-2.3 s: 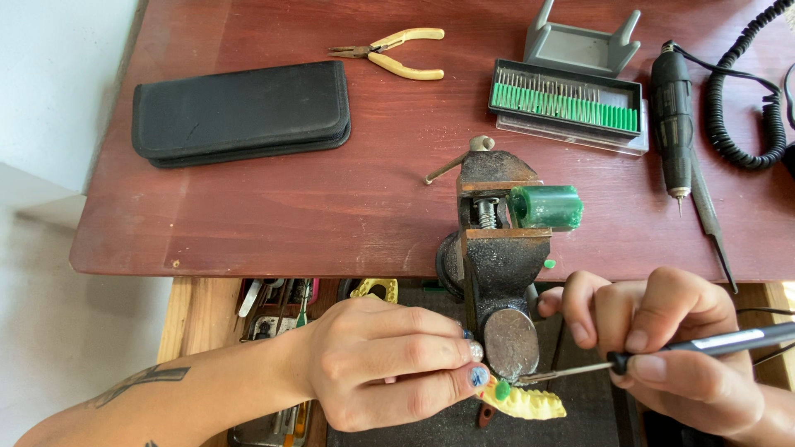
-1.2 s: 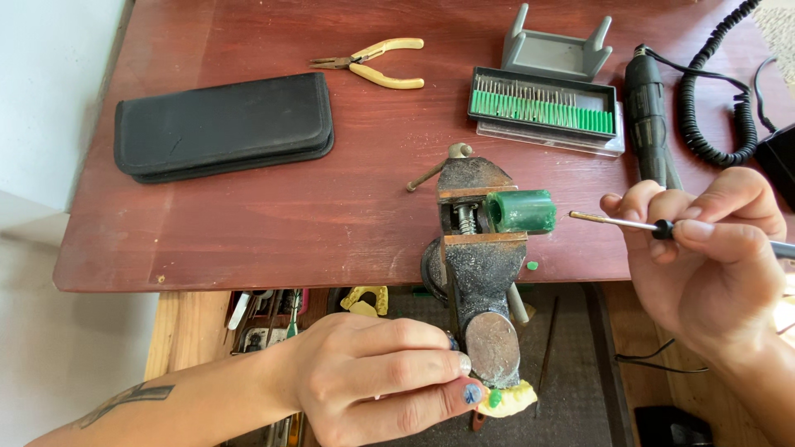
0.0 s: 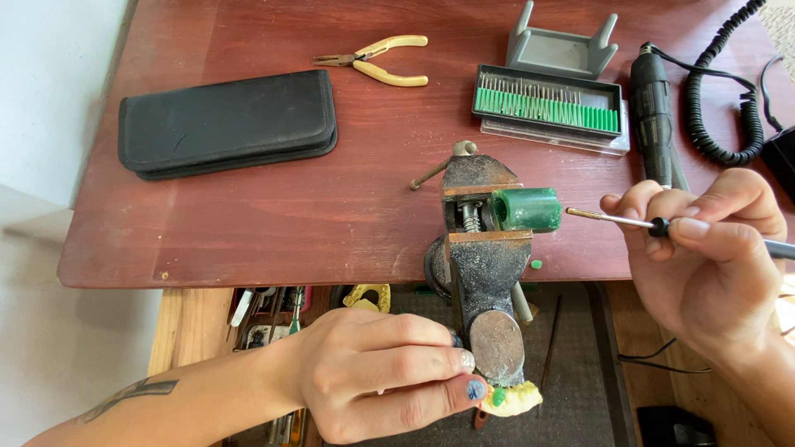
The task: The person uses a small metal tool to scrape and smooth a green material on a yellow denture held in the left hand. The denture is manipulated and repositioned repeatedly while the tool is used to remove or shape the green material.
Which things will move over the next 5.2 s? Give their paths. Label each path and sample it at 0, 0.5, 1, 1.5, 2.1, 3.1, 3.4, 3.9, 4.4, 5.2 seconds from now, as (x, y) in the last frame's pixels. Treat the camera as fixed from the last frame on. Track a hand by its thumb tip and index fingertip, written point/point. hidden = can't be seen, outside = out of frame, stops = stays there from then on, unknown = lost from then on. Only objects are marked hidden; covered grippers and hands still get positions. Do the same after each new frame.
metal-tipped wax pen with black handle: (668, 228) (669, 229) (668, 229) (669, 230) (667, 230) (667, 229) (668, 230) (693, 267) (626, 368) (612, 367)
right hand: (686, 233)/(701, 232) (686, 235)/(704, 230) (687, 234)/(703, 232) (688, 235)/(705, 230) (687, 233)/(700, 232) (685, 232)/(697, 231) (685, 232)/(697, 231) (714, 268)/(729, 258) (648, 369)/(647, 358) (621, 365)/(630, 356)

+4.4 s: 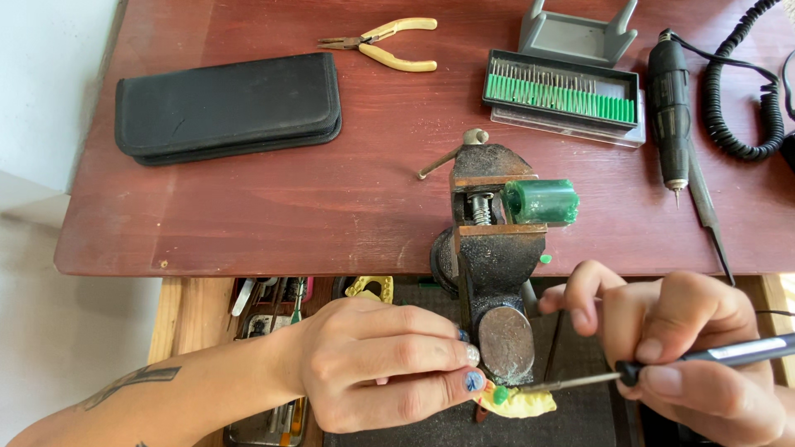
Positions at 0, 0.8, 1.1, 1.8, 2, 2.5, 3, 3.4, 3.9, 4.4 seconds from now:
metal-tipped wax pen with black handle: (641, 371) (625, 369) stops
right hand: (665, 373)/(664, 361) (635, 368)/(644, 358) stops

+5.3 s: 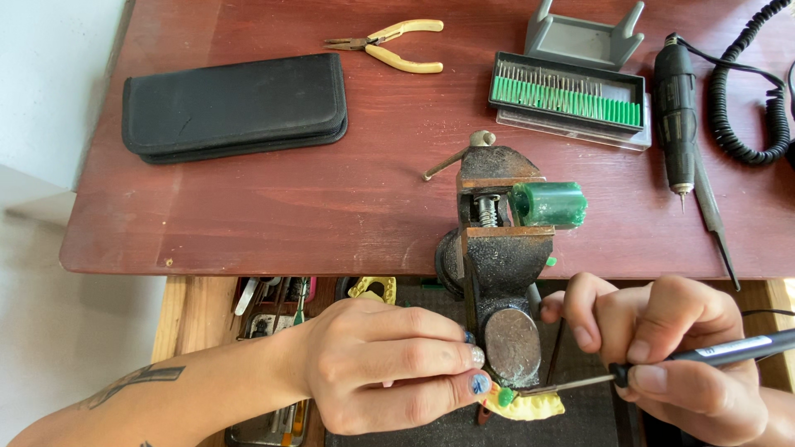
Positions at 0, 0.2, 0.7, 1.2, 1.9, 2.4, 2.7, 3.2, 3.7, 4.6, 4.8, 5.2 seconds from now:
yellow denture model with green wax: (517, 407) (517, 407) (516, 407) (516, 406) (517, 405) (515, 412) (514, 413) (487, 437) (480, 431) (462, 416) (460, 409) (489, 394)
metal-tipped wax pen with black handle: (636, 372) (633, 374) (636, 372) (633, 364) (631, 362) (643, 348) (656, 341) (663, 332) (664, 324) (700, 319) (716, 307) (715, 240)
left hand: (471, 382)/(474, 384) (471, 382)/(470, 385) (473, 384)/(472, 383) (473, 384)/(472, 383) (468, 383)/(474, 384) (471, 390)/(472, 391) (461, 427)/(463, 416) (455, 430)/(467, 422) (461, 410)/(467, 409) (449, 398)/(474, 376) (446, 403)/(477, 365) (470, 387)/(483, 354)
right hand: (647, 372)/(659, 364) (642, 376)/(654, 370) (645, 374)/(654, 367) (644, 365)/(653, 357) (639, 362)/(647, 356) (654, 349)/(657, 340) (671, 345)/(673, 336) (683, 335)/(681, 327) (685, 327)/(679, 318) (722, 320)/(728, 313) (737, 305)/(743, 300) (739, 255)/(768, 238)

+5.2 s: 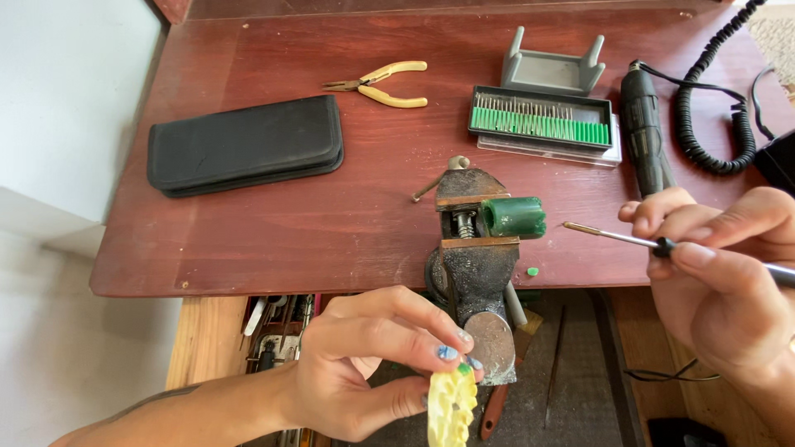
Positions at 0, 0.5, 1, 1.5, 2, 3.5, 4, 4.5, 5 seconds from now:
yellow denture model with green wax: (452, 397) (457, 386) stops
metal-tipped wax pen with black handle: (671, 250) (650, 246) (648, 246) (651, 245) stops
right hand: (692, 263)/(716, 245) (669, 254)/(688, 243) (664, 255)/(688, 243) (671, 253)/(694, 239) stops

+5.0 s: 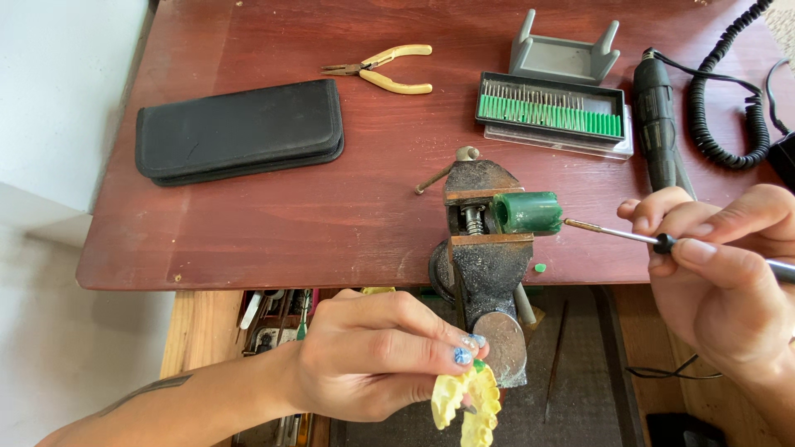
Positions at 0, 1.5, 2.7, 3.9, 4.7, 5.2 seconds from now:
yellow denture model with green wax: (472, 389) (473, 388) (463, 378) stops
metal-tipped wax pen with black handle: (671, 246) (666, 242) (603, 353) (592, 349) stops
left hand: (445, 387)/(458, 363) (447, 386)/(460, 363) (450, 379)/(448, 351) (432, 376)/(445, 352) stops
right hand: (687, 254)/(716, 242) (685, 250)/(713, 238) (621, 363)/(621, 347) (614, 358)/(618, 343) (614, 355)/(617, 340) (616, 361)/(618, 345)

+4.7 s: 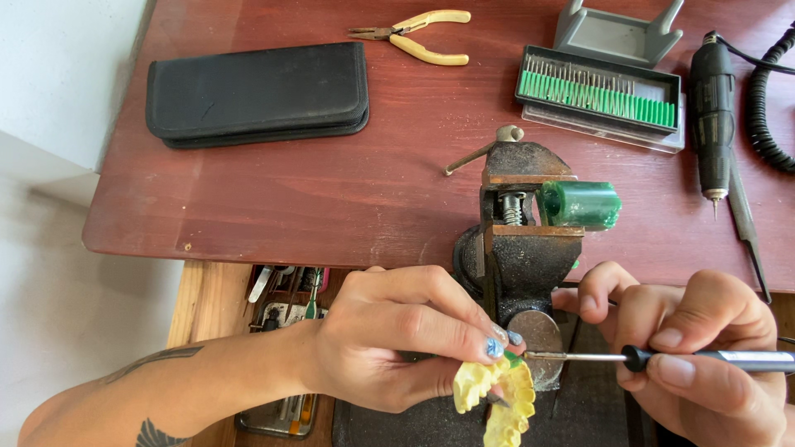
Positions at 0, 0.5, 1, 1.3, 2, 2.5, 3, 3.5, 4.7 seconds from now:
yellow denture model with green wax: (504, 381) (505, 382) (505, 381) (504, 382) (504, 382) (504, 380) (514, 372) (520, 381) (521, 376)
metal-tipped wax pen with black handle: (646, 359) (650, 362) (649, 359) (652, 359) (651, 360) (680, 341) (754, 261) (737, 245) (729, 249)
left hand: (475, 377)/(487, 354) (477, 381)/(490, 354) (475, 378)/(486, 350) (476, 380)/(487, 356) (477, 381)/(489, 353) (477, 390)/(488, 356) (495, 390)/(489, 341) (492, 391)/(495, 367) (498, 383)/(493, 361)
right hand: (673, 369)/(680, 353) (676, 376)/(680, 359) (676, 370)/(680, 353) (677, 369)/(681, 351) (674, 368)/(681, 351) (699, 344)/(693, 336) (778, 265)/outside (761, 258)/(791, 250) (748, 260)/(781, 253)

